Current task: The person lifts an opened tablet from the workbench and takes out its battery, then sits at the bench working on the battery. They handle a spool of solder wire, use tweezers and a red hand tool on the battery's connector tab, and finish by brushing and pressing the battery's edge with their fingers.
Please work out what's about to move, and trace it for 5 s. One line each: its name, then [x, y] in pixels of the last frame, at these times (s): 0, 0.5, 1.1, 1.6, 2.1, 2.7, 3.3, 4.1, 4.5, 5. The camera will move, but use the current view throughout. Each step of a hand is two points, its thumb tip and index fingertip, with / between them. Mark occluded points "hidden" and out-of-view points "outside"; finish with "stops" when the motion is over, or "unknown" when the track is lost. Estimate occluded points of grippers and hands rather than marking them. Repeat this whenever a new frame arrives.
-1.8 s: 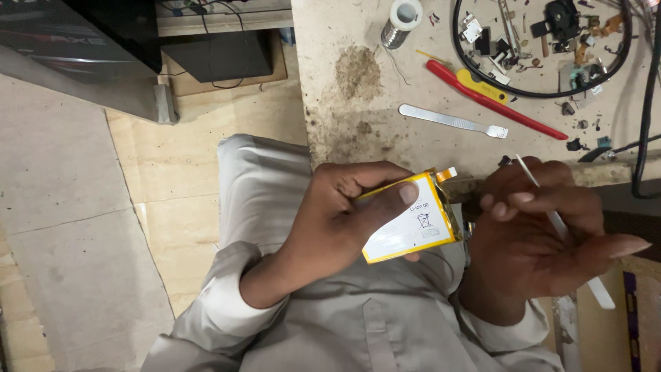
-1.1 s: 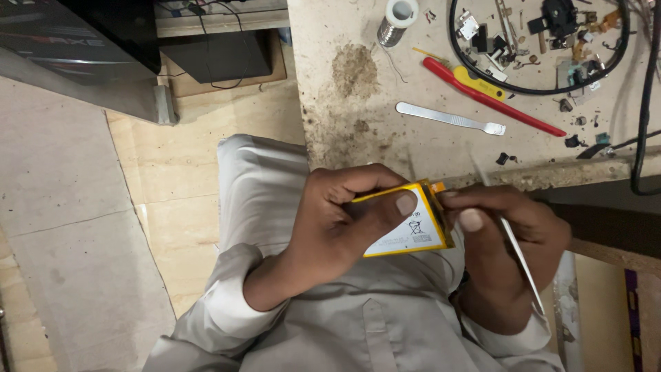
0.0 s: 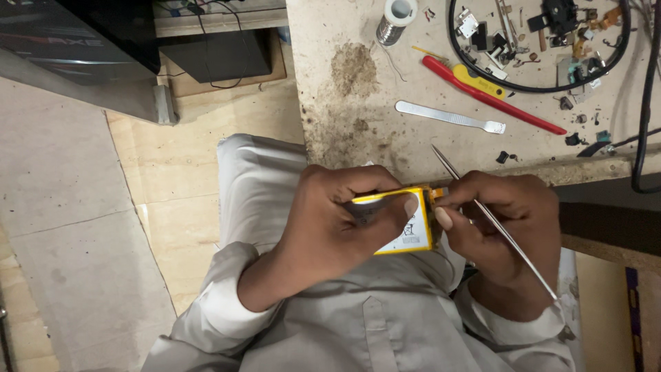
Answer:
flat battery with yellow edges: [393, 222] [404, 243] [398, 248] [402, 224] [411, 211] [416, 218] [408, 220] [392, 230] [398, 227] [394, 221]
metal tweezers: [499, 227] [502, 238] [497, 254] [523, 246] [517, 226] [523, 224] [516, 226] [488, 193] [491, 194] [490, 231]
left hand: [406, 205]/[402, 211] [420, 212]/[420, 231] [410, 215]/[416, 239] [404, 187]/[407, 213] [402, 193]/[411, 187] [412, 206]/[419, 203] [412, 199]/[427, 197] [394, 179]/[409, 264] [398, 174]/[427, 254] [399, 164]/[411, 217]
right hand: [440, 212]/[447, 207] [451, 225]/[451, 229] [448, 237]/[450, 231] [485, 235]/[477, 218] [485, 217]/[473, 211] [483, 212]/[474, 211] [470, 216]/[469, 201] [425, 204]/[433, 166] [428, 199]/[441, 158] [422, 205]/[429, 188]

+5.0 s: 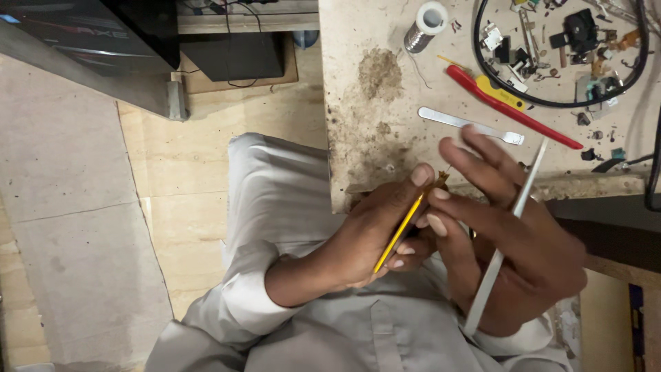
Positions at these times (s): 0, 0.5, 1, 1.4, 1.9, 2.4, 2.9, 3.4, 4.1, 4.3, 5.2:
flat battery with yellow edges: [409, 224] [418, 228] [417, 227] [417, 227] [426, 227] [432, 231] [429, 227] [431, 228] [439, 232] [438, 232] [434, 229]
metal tweezers: [507, 238] [527, 230] [516, 231] [514, 240] [531, 246] [523, 240] [523, 254] [529, 256] [525, 244] [519, 245] [522, 259]
left hand: [415, 169]/[424, 223] [427, 172]/[439, 222] [422, 172]/[436, 223] [420, 171]/[440, 218] [431, 177]/[442, 215] [441, 182]/[445, 223] [432, 176]/[441, 219] [435, 181]/[452, 216] [446, 185]/[452, 222] [444, 186]/[451, 222] [437, 184]/[447, 220]
right hand: [439, 209]/[447, 193] [443, 200]/[455, 189] [439, 197]/[453, 185] [444, 205]/[451, 185] [436, 223]/[455, 206] [451, 215]/[470, 214] [457, 222]/[463, 210] [450, 222]/[464, 211] [456, 209]/[470, 224] [460, 211]/[468, 216] [439, 238]/[461, 212]

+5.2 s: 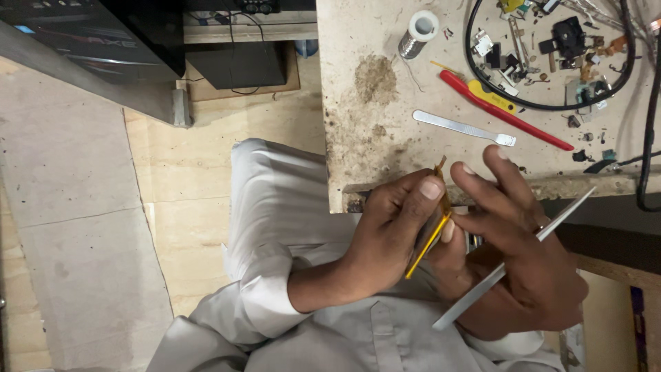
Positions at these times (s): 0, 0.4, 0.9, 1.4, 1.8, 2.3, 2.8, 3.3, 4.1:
flat battery with yellow edges: [430, 229] [434, 231] [417, 236] [411, 232] [410, 237] [411, 234] [431, 244] [426, 243] [421, 232]
metal tweezers: [515, 257] [515, 247] [502, 259] [540, 280] [536, 233] [540, 235] [557, 237] [548, 241] [528, 234]
left hand: [433, 185]/[443, 220] [439, 188]/[450, 215] [421, 184]/[434, 230] [416, 179]/[431, 247] [400, 163]/[402, 264] [391, 170]/[418, 275] [409, 213]/[468, 258] [406, 222]/[445, 257] [399, 223]/[436, 238]
right hand: [434, 237]/[456, 211] [447, 214]/[458, 215] [431, 234]/[436, 216] [458, 248]/[472, 230] [482, 216]/[483, 186] [474, 218]/[484, 192] [498, 216]/[508, 195] [494, 225]/[500, 195] [468, 225]/[480, 195]

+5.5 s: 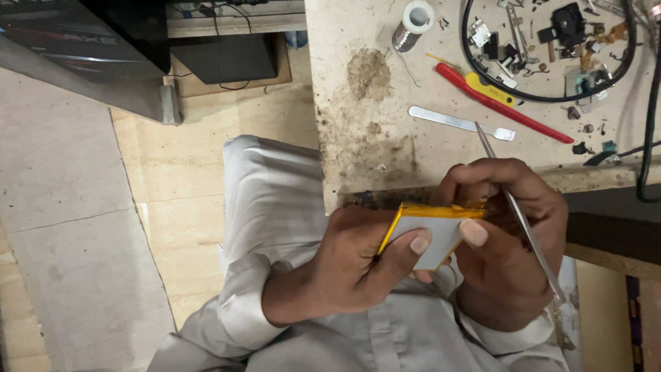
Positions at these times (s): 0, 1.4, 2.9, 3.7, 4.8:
flat battery with yellow edges: [427, 236] [427, 237] [390, 211] [390, 205] [414, 231]
metal tweezers: [522, 219] [520, 221] [443, 146] stops
yellow-handled craft knife: [490, 92] [490, 92] [486, 89] [493, 92] [499, 190]
left hand: [423, 238]/[432, 244] [422, 233]/[441, 246] [405, 197]/[404, 206] [404, 191]/[409, 139] [441, 214]/[454, 197]
right hand: [471, 223]/[464, 182] [470, 220]/[466, 173] [486, 96]/[505, 98] [504, 104]/[521, 91] [595, 167]/[568, 168]

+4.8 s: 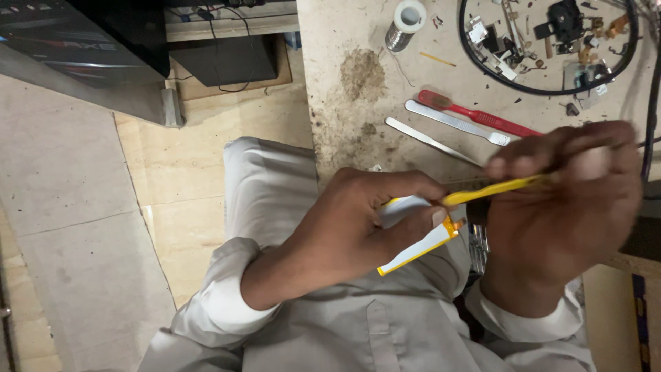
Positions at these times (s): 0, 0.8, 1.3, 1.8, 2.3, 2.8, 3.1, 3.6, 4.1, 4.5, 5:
flat battery with yellow edges: [411, 231] [381, 195] [378, 202] stops
yellow-handled craft knife: [496, 189] [452, 209] [427, 214] stops
left hand: [438, 214]/[451, 197] [406, 195]/[426, 154] [404, 197]/[425, 156] [403, 197]/[426, 158] [405, 198]/[429, 161] [403, 198]/[426, 164] stops
right hand: [594, 164]/[568, 165] [444, 205]/[457, 216] [429, 207]/[432, 209] [428, 208]/[426, 208] [428, 206]/[428, 204] [427, 205]/[429, 205] [423, 214]/[427, 207] [430, 206]/[439, 208] [428, 209]/[434, 205] stops

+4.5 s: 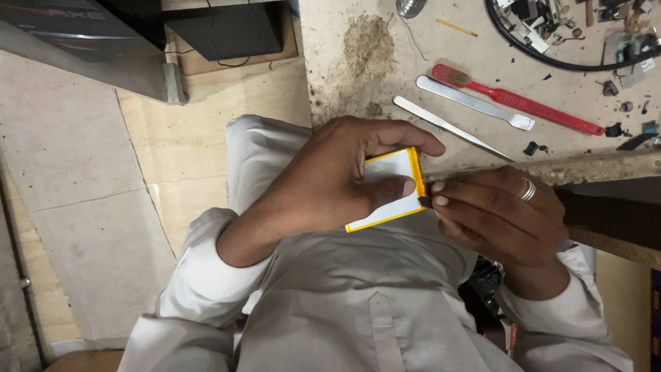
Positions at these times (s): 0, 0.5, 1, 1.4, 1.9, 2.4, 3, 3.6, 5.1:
flat battery with yellow edges: [382, 189] [381, 190] [382, 190] [384, 190] [384, 189] [383, 188] [384, 188] [386, 187] [398, 185]
yellow-handled craft knife: [435, 203] [435, 203] [434, 202] [434, 203] [432, 203] [433, 201] [433, 201] [466, 170] [476, 120]
left hand: [408, 188]/[436, 151] [409, 188]/[436, 151] [408, 188]/[436, 152] [412, 187]/[437, 150] [412, 188]/[437, 151] [415, 186]/[436, 149] [415, 186]/[437, 149] [412, 184]/[436, 146] [428, 176]/[449, 125]
right hand: [437, 194]/[440, 193] [437, 194]/[442, 192] [438, 198]/[443, 196] [436, 196]/[440, 193] [435, 197]/[440, 197] [429, 202]/[439, 196] [432, 202]/[439, 198] [463, 158]/[472, 158] [441, 206]/[451, 187]

